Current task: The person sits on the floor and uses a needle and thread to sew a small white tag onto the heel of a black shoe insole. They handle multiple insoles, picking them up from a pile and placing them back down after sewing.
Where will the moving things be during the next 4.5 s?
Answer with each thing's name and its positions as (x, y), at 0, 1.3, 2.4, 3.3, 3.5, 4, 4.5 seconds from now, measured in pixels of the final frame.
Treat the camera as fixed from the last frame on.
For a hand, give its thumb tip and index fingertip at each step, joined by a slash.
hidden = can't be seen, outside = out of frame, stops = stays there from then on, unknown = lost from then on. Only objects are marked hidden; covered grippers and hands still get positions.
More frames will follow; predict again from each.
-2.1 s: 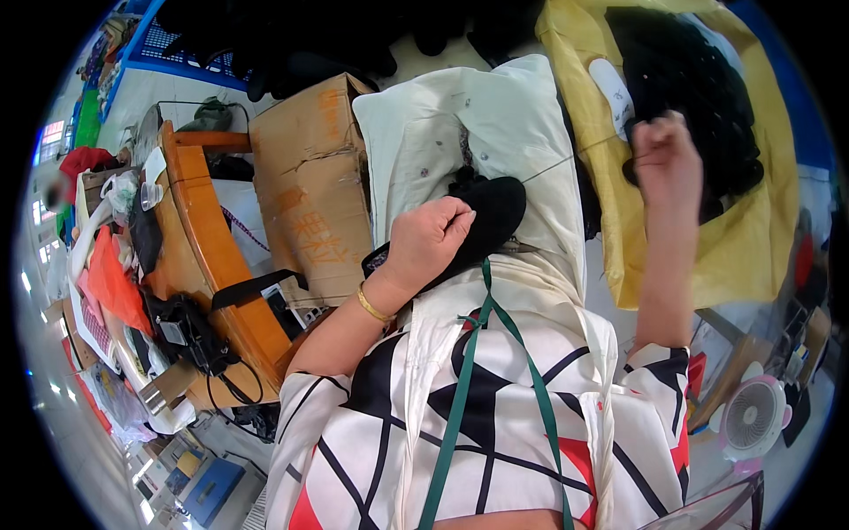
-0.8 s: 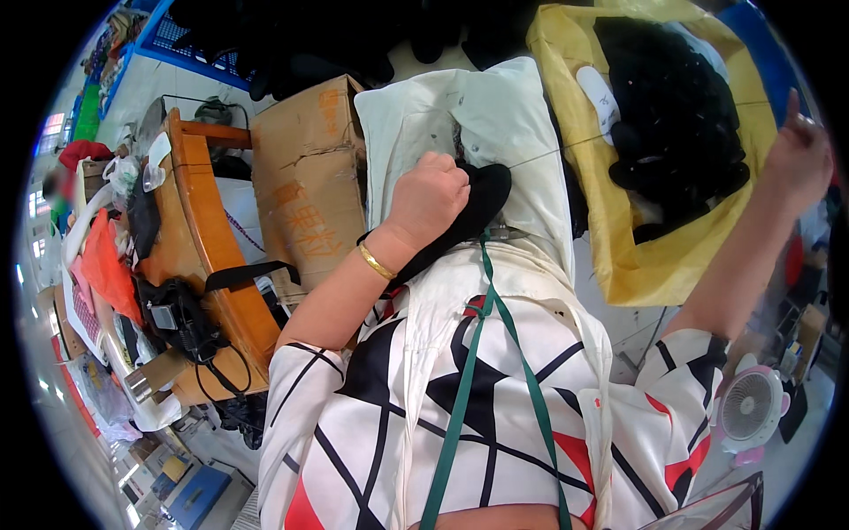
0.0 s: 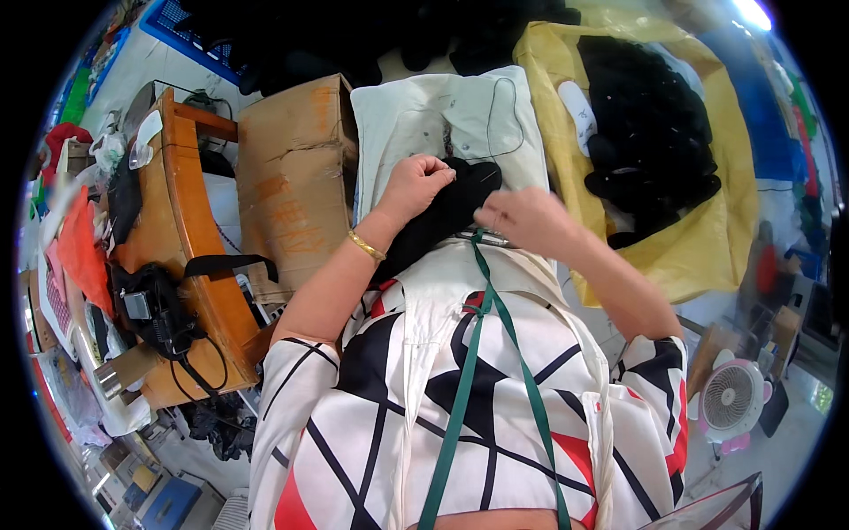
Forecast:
black cloth shoe: (444, 212) (452, 212) (446, 218) (460, 211) (452, 216) (425, 170) (415, 175)
needle with black thread: (501, 126) (502, 115) (501, 123) (511, 134) (515, 136) (587, 216) (554, 171)
metal thread snips: (494, 238) hidden (476, 188) (503, 237) stops
left hand: (452, 173)/(449, 178) (456, 178)/(456, 180) (455, 180)/(455, 184) (456, 208)/(454, 202) (452, 215)/(446, 216) (433, 196)/(436, 189) (450, 209)/(424, 202)
right hand: (481, 215)/(497, 217) (485, 164)/(486, 162) (476, 196)/(484, 185) (514, 202)/(504, 196) (525, 202)/(518, 196) (709, 238)/(708, 232) (570, 171)/(567, 164)

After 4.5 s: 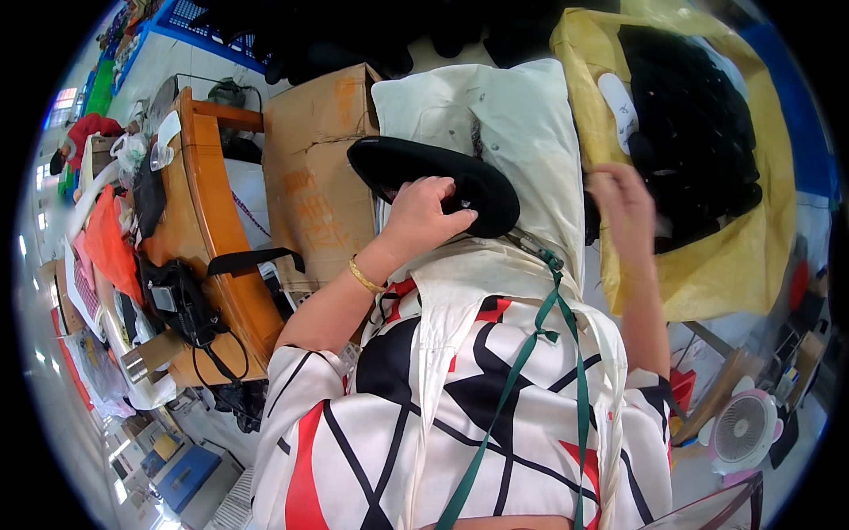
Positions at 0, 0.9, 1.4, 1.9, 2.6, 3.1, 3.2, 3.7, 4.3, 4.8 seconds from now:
black cloth shoe: (435, 179) (421, 179) (456, 118) hidden hidden hidden hidden hidden hidden hidden
needle with black thread: (584, 179) (524, 181) hidden hidden hidden hidden hidden hidden hidden hidden
black cloth shoe: hidden hidden hidden hidden (502, 65) (502, 65) (502, 65) (498, 66) (466, 77) (444, 62)
left hand: (471, 217)/(445, 208) (460, 215)/(448, 214) (474, 157)/(461, 135) (414, 155)/(393, 153) (405, 95)/(400, 103) (443, 75)/(439, 79) (458, 72)/(455, 74) (504, 73)/(511, 68) (464, 68)/(460, 75) (447, 56)/(444, 63)
right hand: (602, 180)/(599, 171) (473, 191)/(484, 203) (541, 161)/(531, 168) (625, 151)/(605, 152) (593, 90)/(581, 97) (565, 75)/(555, 79) (555, 80)/(547, 84) (560, 92)/(552, 89) (581, 109)/(580, 108) (526, 119)/(530, 117)

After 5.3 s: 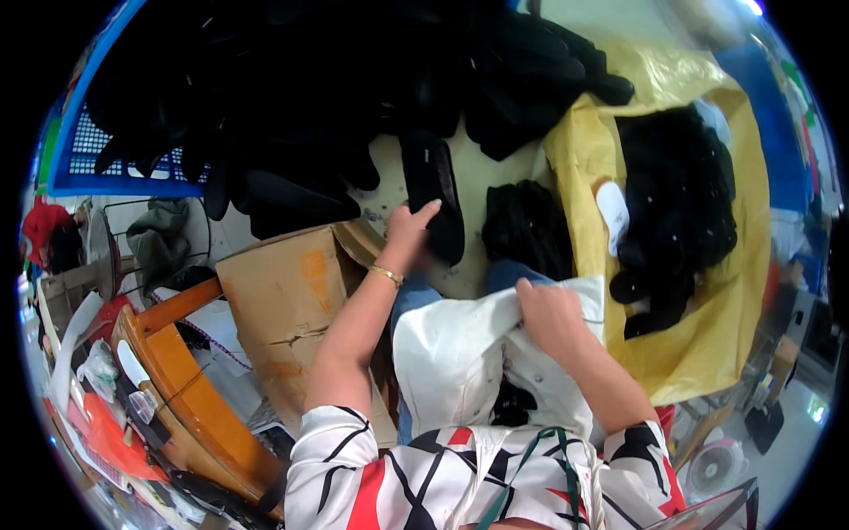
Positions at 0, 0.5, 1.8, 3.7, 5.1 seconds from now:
black cloth shoe: (432, 196) (427, 114) (293, 371) stops
bunch of black cloth shoes: hidden hidden hidden (498, 99) (424, 191)
left hand: (437, 204)/(430, 205) (422, 110)/(417, 105) (314, 381)/(293, 363) (425, 230)/(422, 226) (411, 220)/(390, 212)
right hand: (527, 304)/(532, 297) (535, 118)/(544, 115) (318, 323)/(308, 263) (530, 87)/(548, 82) (448, 243)/(451, 221)

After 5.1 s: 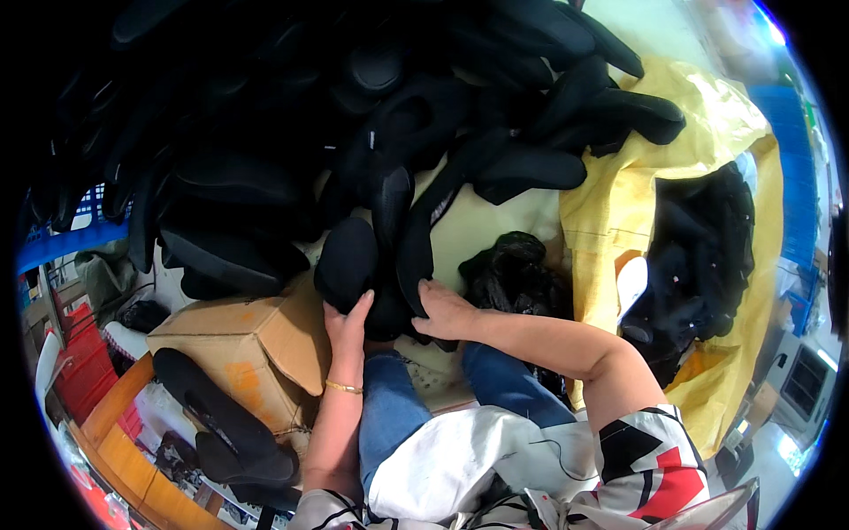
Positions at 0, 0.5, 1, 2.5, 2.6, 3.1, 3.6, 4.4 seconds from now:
bunch of black cloth shoes: (391, 245) (412, 228) (453, 162) (506, 224) (452, 231) (232, 433) (251, 438) (268, 457)
left hand: (371, 291)/(346, 271) (379, 277)/(356, 252) (444, 173)/(399, 152) (433, 391)/(358, 277) (378, 484)/(298, 349) (241, 494)/(239, 464) (263, 497)/(281, 485) (285, 493)/(296, 487)
right hand: (419, 318)/(425, 284) (508, 287)/(513, 255) (472, 177)/(475, 187) (533, 248)/(516, 216) (490, 295)/(479, 221) (203, 481)/(176, 416) (209, 457)/(204, 436) (234, 503)/(231, 488)

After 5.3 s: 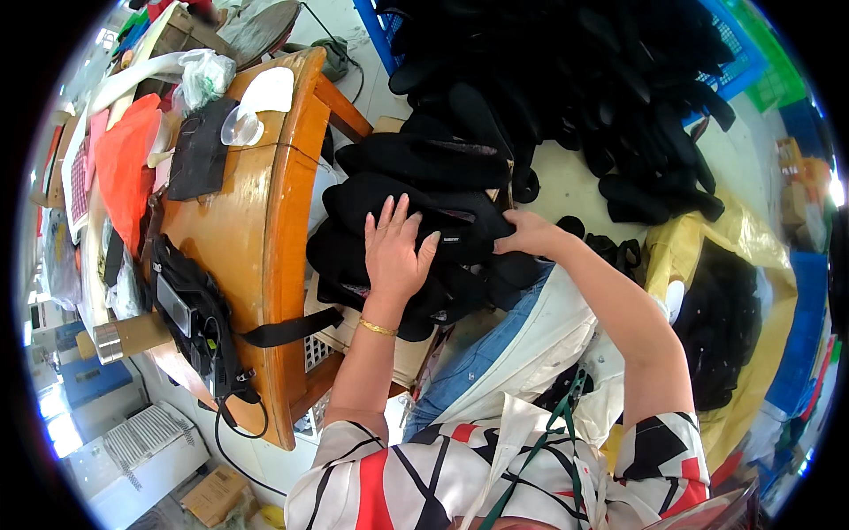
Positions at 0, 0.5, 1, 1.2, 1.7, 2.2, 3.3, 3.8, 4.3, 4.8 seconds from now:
black cloth shoe: (458, 219) (532, 190) (421, 153) (423, 160) stops
pair of black cloth shoes: hidden hidden (532, 177) (532, 177) (509, 194) (547, 245) (537, 138) (398, 226) stops
left hand: (436, 233)/(416, 216) (439, 231)/(421, 214) (438, 214)/(420, 184) (422, 216)/(410, 200) (412, 226)/(403, 209) (410, 223)/(400, 209) (424, 211)/(416, 199) (401, 248)/(383, 216) (435, 219)/(410, 191) (425, 234)/(403, 208)
right hand: (494, 252)/(500, 233) (575, 228)/(581, 196) (456, 211)/(453, 194) (555, 172)/(553, 171) (524, 189)/(515, 174) (563, 228)/(567, 232) (558, 149)/(551, 124) (400, 227)/(398, 186) (506, 136)/(516, 133) (493, 133)/(500, 126)

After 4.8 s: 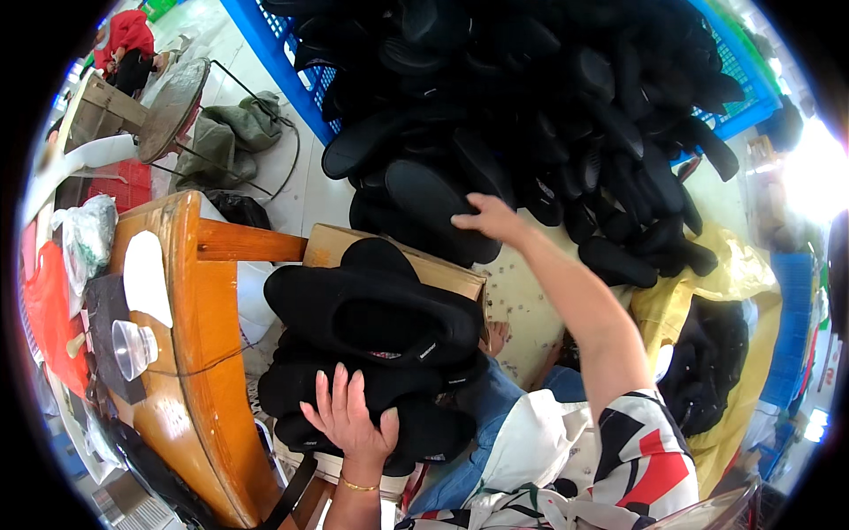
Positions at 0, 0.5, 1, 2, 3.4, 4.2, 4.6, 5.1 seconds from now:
stack of black cloth shoes: (440, 209) (469, 185) (542, 224) (314, 449) (339, 422) stops
left hand: (386, 404)/(354, 373) (382, 409)/(353, 378) (393, 387)/(361, 359) (327, 458)/(325, 431) (427, 454)/(428, 456) (419, 459)/(419, 461) (418, 459)/(418, 464) outside/(570, 528)
right hand: (456, 222)/(464, 204) (480, 193)/(495, 183) (547, 245)/(558, 238) (376, 522)/(368, 523) (637, 479)/(631, 475) (596, 392)/(593, 385) (643, 377)/(643, 373) outside

